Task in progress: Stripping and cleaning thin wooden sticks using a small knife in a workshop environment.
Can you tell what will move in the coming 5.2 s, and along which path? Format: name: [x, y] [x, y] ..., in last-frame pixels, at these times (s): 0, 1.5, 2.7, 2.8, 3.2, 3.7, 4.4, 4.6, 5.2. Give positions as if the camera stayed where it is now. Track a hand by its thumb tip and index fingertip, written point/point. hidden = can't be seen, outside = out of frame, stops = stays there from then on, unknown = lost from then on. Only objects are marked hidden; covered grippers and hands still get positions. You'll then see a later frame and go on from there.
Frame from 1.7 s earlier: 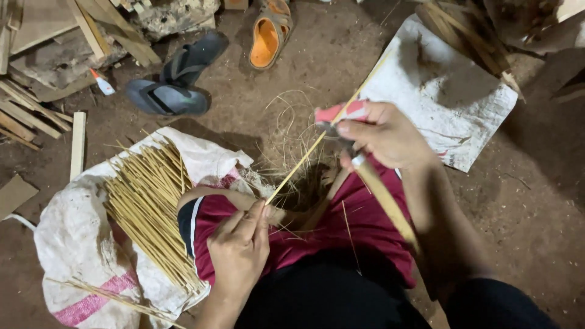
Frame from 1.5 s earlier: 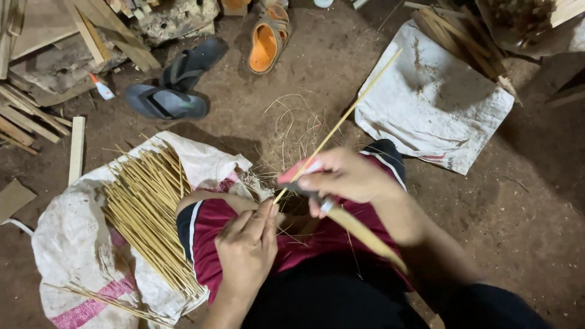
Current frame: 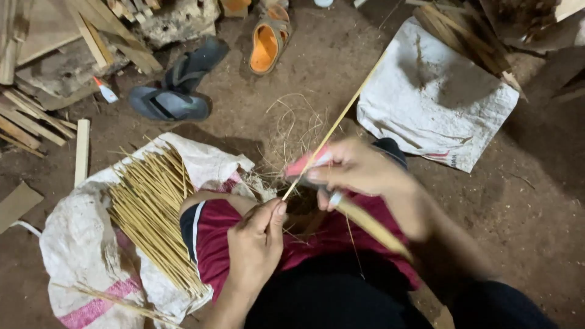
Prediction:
small knife with long wooden handle: [360, 217] [409, 172] [362, 206] [369, 198] [353, 228] [371, 210] [371, 211] [398, 180] [396, 188]
thin wooden stick: [331, 131] [307, 155] [266, 184] [278, 179] [330, 127] [331, 136] [324, 144] [316, 157] [314, 156]
left hand: [282, 208]/[281, 199] [256, 218]/[254, 212] [296, 190]/[299, 170] [299, 216]/[294, 201] [277, 202]/[275, 194] [276, 208]/[270, 199] [274, 222]/[277, 211] [262, 229]/[262, 222] [264, 217]/[263, 211]
right hand: [313, 180]/[294, 172] [393, 91]/[377, 86] [319, 140]/[306, 137] [335, 137]/[318, 130] [303, 190]/[284, 179] [325, 161]/[308, 156] [325, 167]/[306, 159] [360, 114]/[341, 104] [363, 113]/[346, 110]

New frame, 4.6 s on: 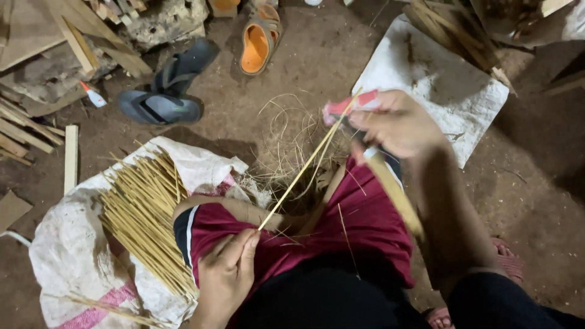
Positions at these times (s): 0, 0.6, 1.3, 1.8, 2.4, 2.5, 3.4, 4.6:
small knife with long wooden handle: [389, 183] [388, 191] [375, 214] [333, 211] [256, 246] [250, 257] [213, 296] outside
thin wooden stick: [308, 163] [305, 161] [311, 155] [267, 163] [171, 226] [159, 235] [111, 296] outside
left hand: [255, 236]/[255, 229] [257, 224]/[256, 218] [269, 217]/[264, 211] [229, 239]/[227, 235] [173, 311]/[167, 308] [167, 322]/[163, 317] outside outside
right hand: [350, 118]/[331, 109] [353, 117]/[336, 115] [323, 154]/[308, 145] [280, 164]/[268, 160] [183, 223]/[169, 222] [170, 237]/[159, 238] [124, 304]/[114, 307] outside

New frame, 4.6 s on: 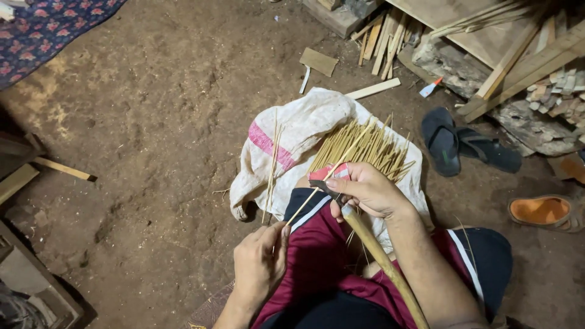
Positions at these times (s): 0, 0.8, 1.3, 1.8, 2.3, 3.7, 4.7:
small knife with long wooden handle: [376, 249] [367, 240] [375, 215] [372, 207] [363, 228] [478, 256] outside
thin wooden stick: [327, 176] [310, 168] [293, 183] [283, 189] [292, 173] [399, 185] [457, 235]
left hand: [286, 230]/[286, 225] [273, 231]/[274, 230] [251, 247]/[251, 243] [243, 250]/[243, 246] [255, 239]/[258, 235] [341, 201]/[335, 205] [511, 276]/[510, 286]
right hand: [331, 188]/[319, 185] [313, 181]/[306, 182] [329, 144]/[319, 138] [329, 132]/[319, 133] [306, 168]/[291, 163] [484, 166]/[473, 158] [543, 269]/[532, 262]

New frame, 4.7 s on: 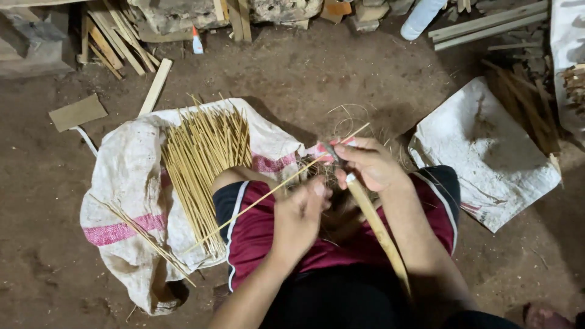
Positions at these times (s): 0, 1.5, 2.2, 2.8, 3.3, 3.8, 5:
small knife with long wooden handle: [376, 222] [440, 203] [363, 204] [220, 229] [219, 235] [274, 206] [384, 223]
thin wooden stick: [277, 188] [348, 175] [262, 153] [104, 234] [115, 245] hidden hidden
left hand: [321, 188]/[328, 193] [302, 219]/[304, 215] [261, 215]/[260, 209] [137, 267]/[140, 269] [167, 246]/[158, 245] [199, 219]/[191, 220] [314, 189]/[313, 177]
right hand: [339, 148]/[332, 149] [422, 122]/[406, 113] [327, 136]/[319, 134] [135, 216]/[145, 208] [139, 226]/[151, 221] [203, 161]/[209, 164] [344, 174]/[333, 162]

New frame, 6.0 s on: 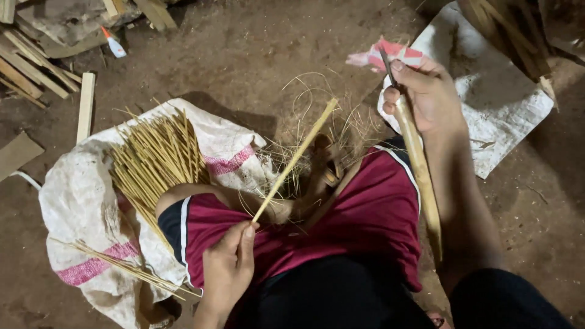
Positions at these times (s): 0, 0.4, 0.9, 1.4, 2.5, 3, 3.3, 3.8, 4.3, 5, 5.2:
small knife with long wooden handle: [415, 151] [352, 231] [411, 169] [391, 183] [415, 172] [382, 221] [438, 169] [408, 188] [379, 218] [425, 177] [417, 178]
thin wooden stick: [292, 163] [314, 124] [281, 161] [312, 158] [329, 153] [341, 139] [321, 158] [340, 149] [342, 135] [329, 159] [329, 154]
left hand: [251, 231]/[255, 223] [273, 207]/[276, 208] [250, 233]/[255, 223] [266, 230]/[267, 221] [275, 225]/[282, 222] [291, 215]/[303, 216] [272, 227]/[280, 221] [282, 219]/[291, 206] [288, 209]/[287, 198] [272, 232]/[281, 229] [277, 227]/[289, 223]
right hand: [397, 66]/[391, 60] [297, 196]/[283, 190] [385, 81]/[375, 80] [348, 120]/[328, 108] [379, 96]/[363, 87] [336, 174]/[318, 163] [427, 81]/[411, 72] [370, 124]/[352, 112] [333, 173]/[313, 159] [394, 99]/[378, 83] [380, 100]/[361, 83]

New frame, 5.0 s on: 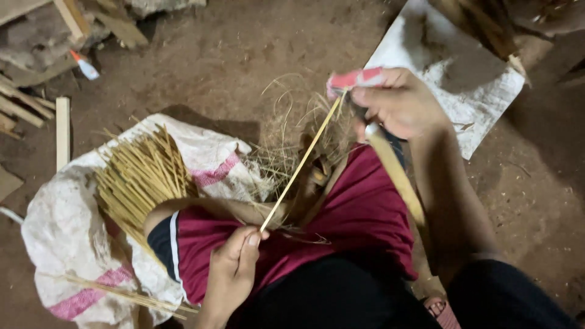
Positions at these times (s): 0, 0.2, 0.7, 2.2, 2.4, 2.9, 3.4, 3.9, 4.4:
small knife with long wooden handle: [394, 170] [392, 172] [367, 203] [404, 161] [371, 200] [377, 183] [390, 163] [375, 183] [353, 196]
thin wooden stick: [303, 162] [304, 157] [310, 143] [260, 150] [184, 197] [302, 142] [299, 155] [298, 156] [288, 157]
left hand: [256, 241]/[266, 236] [260, 236]/[273, 230] [269, 220]/[274, 210] [241, 235]/[258, 231] [229, 181]/[226, 171] [255, 206]/[252, 191] [258, 222]/[253, 212] [258, 228]/[262, 217] [256, 234]/[259, 228]
right hand: [357, 98]/[338, 84] [347, 99]/[328, 84] [315, 158]/[298, 152] [380, 66]/[370, 66] [326, 141]/[308, 131] [335, 115]/[319, 106] [351, 85]/[334, 78] [327, 121]/[308, 111] [301, 152]/[284, 145]

